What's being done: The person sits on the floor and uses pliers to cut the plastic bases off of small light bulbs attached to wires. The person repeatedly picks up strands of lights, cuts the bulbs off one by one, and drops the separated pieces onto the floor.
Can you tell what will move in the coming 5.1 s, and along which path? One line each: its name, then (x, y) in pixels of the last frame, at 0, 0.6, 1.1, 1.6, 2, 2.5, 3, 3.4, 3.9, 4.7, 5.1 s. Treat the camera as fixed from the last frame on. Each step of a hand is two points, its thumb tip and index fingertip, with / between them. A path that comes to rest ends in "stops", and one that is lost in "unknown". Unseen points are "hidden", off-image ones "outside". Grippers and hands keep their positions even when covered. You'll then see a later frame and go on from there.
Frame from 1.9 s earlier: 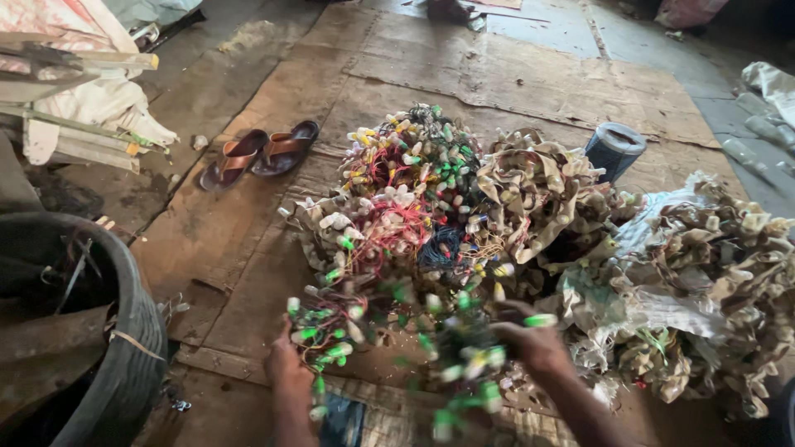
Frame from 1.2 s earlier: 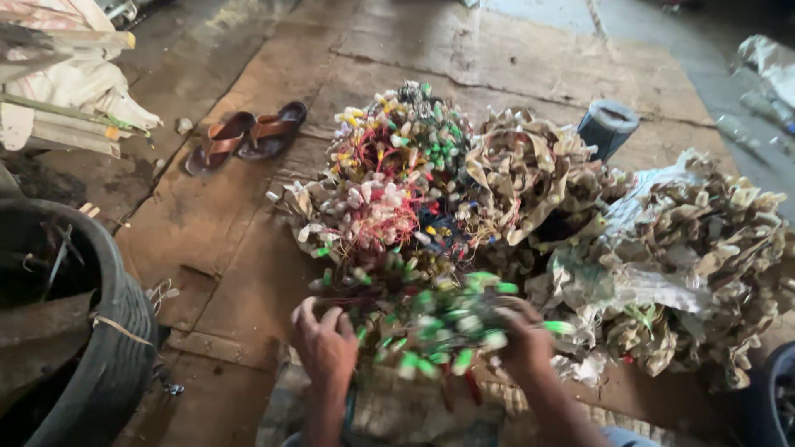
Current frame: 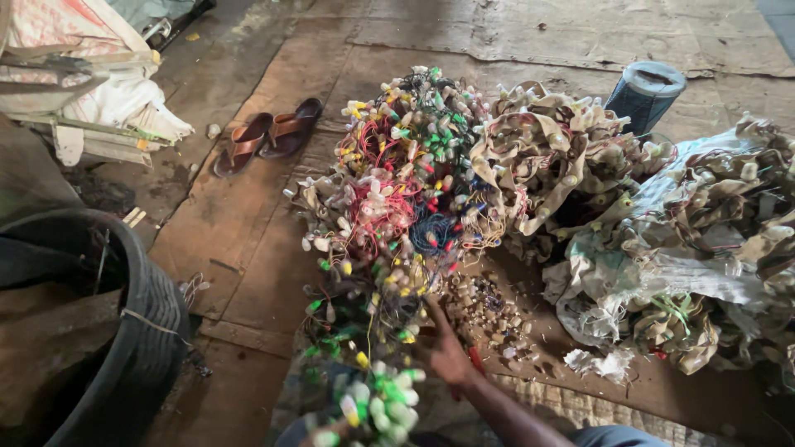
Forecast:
bundle of green string lights: (373, 404) (419, 407) (334, 382) (379, 382) (533, 284) (720, 258) (670, 266) (747, 339) (686, 295) (660, 281) (640, 273)
left hand: (351, 434)/(362, 408) outside/(387, 445) (262, 349)/(272, 341) (354, 357)/(360, 328) (416, 322)/(416, 298) (393, 257)/(373, 228) (397, 308)/(407, 285) (349, 259)/(340, 230) (410, 294)/(395, 259) (348, 165)/(342, 165) (349, 160)/(349, 160)
right hand: (411, 345)/(429, 294) (447, 321)/(438, 326) (468, 303)/(475, 290) (394, 370)/(397, 349) (587, 276)/(570, 270) outside (781, 291)/(755, 294) outside outside/(778, 290) (742, 283)/(717, 286) (682, 269)/(678, 270)

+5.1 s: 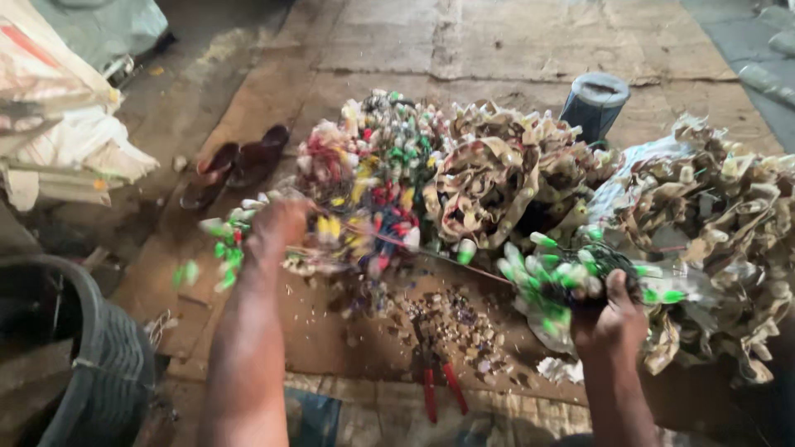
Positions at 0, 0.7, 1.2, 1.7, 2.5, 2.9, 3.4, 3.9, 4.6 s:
bundle of green string lights: (578, 279) (465, 318) (465, 318) (465, 318) (417, 433) (356, 328) (514, 397) (577, 400) (502, 352)
tangle of multicolored string lights: (358, 192) (333, 212) (337, 213) (353, 201) (329, 226) (329, 226) (329, 226) (261, 197) (311, 188)
left hand: (303, 185)/(303, 185) (343, 323)/(340, 313) (318, 280)/(296, 279) (318, 259)/(295, 259) (400, 414)/(378, 375) (317, 309)/(307, 297) (400, 307)/(386, 282) (295, 214)/(292, 187) (446, 415)/(440, 342)
right hand: (620, 272)/(617, 273) (412, 333)/(401, 303) (342, 402)/(355, 398) (376, 359)/(378, 373) (409, 375)/(400, 384) (551, 291)/(544, 260) (424, 385)/(415, 360) (521, 411)/(493, 413) (512, 309)/(485, 314)

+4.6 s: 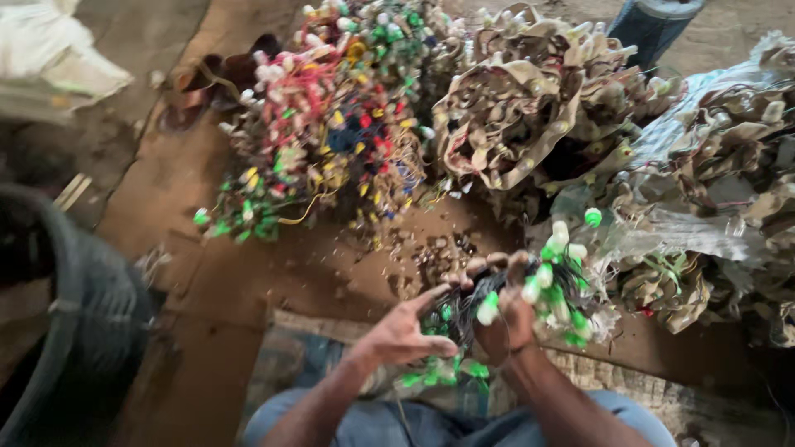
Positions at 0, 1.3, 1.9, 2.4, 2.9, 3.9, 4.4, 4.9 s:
bundle of green string lights: (509, 304) (356, 291) (402, 326) (378, 316) (373, 321) (373, 305) (369, 299) (367, 299)
red-handled pliers: (421, 330) (421, 330) (433, 326) (440, 323) (442, 314) (432, 295) (432, 273) (436, 280)
left hand: (454, 352)/(451, 291) (344, 276)/(330, 264) (389, 318)/(391, 307) (363, 283)/(369, 294) (340, 298)/(341, 280) (395, 296)/(398, 287) (410, 303)/(409, 292) (407, 299)/(407, 295)
right hand: (522, 262)/(496, 266) (439, 241)/(432, 230) (404, 335)/(409, 324) (446, 315)/(455, 315) (445, 324)/(452, 331) (426, 302)/(423, 309) (421, 297)/(418, 297) (426, 295)/(426, 303)

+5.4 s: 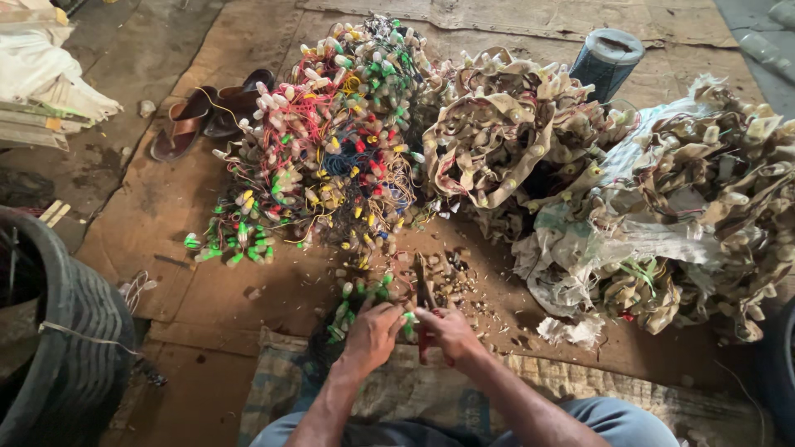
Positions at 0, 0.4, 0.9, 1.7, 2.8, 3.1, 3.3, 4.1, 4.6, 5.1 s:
red-handled pliers: (426, 307) (441, 297) (437, 297) (415, 340) (438, 316) (425, 313) (427, 317) (433, 307) (440, 305) (440, 309)
left hand: (401, 318)/(401, 310) (401, 316)/(400, 308) (381, 318)/(384, 307) (377, 298)/(371, 273) (380, 295)/(375, 283) (380, 289)/(375, 275) (370, 291)/(372, 282) (404, 327)/(408, 315) (405, 322)/(401, 322) (403, 315)/(402, 314)
right hand: (421, 312)/(421, 321) (425, 314)/(425, 310) (426, 312)/(424, 315) (423, 367)/(422, 361) (425, 325)/(431, 344) (423, 334)/(419, 327) (420, 327)/(418, 325) (415, 322)/(426, 318) (419, 321)/(425, 311) (423, 313)/(428, 308)

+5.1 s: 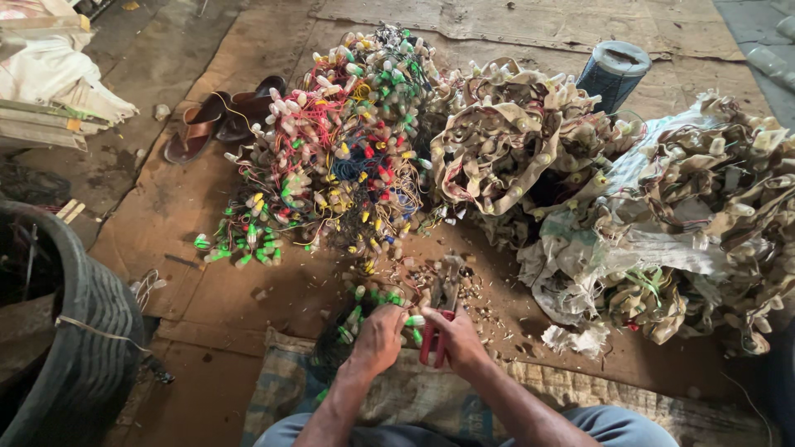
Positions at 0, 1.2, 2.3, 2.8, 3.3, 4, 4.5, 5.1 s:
red-handled pliers: (442, 310) (444, 308) hidden hidden (435, 302) (417, 330) (414, 337) (415, 329)
left hand: (405, 316)/(404, 315) (405, 314)/(400, 317) (405, 317)/(401, 318) (401, 311)/(400, 304) (393, 302)/(390, 296) (380, 292)/(380, 283) (379, 295)/(380, 287) (384, 297)/(382, 289)
right hand: (425, 314)/(430, 310) (437, 318)/(453, 295) (420, 320)/(417, 317) (433, 319)/(440, 305) (439, 321)/(438, 323) (416, 355)/(423, 360) (415, 361)/(423, 362) (414, 350)/(427, 346)

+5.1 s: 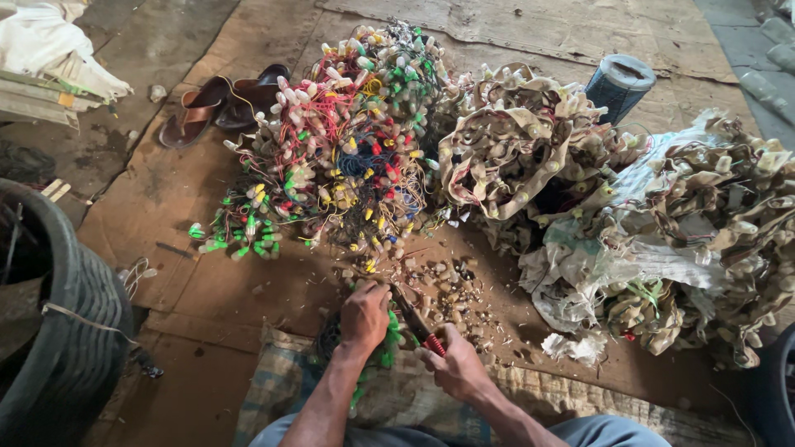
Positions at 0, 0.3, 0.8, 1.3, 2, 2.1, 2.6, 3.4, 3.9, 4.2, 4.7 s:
red-handled pliers: (420, 329) (442, 322) (455, 300) (444, 306) (445, 307) (451, 302) (453, 293) (450, 296) (450, 302) (464, 291) (446, 301)
left hand: (389, 295)/(387, 287) (383, 285)/(380, 280) (404, 291)/(405, 278) (397, 304)/(396, 294) (416, 331)/(415, 321) (413, 331)/(410, 326) (411, 325)/(411, 315) (411, 327)/(409, 320) (411, 327)/(411, 321) (409, 320)/(409, 313) (409, 334)/(423, 309)
right hand: (418, 349)/(431, 347) (435, 332)/(432, 346) (451, 315)/(445, 316) (437, 319)/(436, 308) (428, 322)/(437, 308) (428, 322)/(435, 309) (434, 317)/(445, 296) (432, 321)/(444, 296) (432, 318)/(443, 302) (449, 314)/(467, 281) (429, 320)/(438, 302)

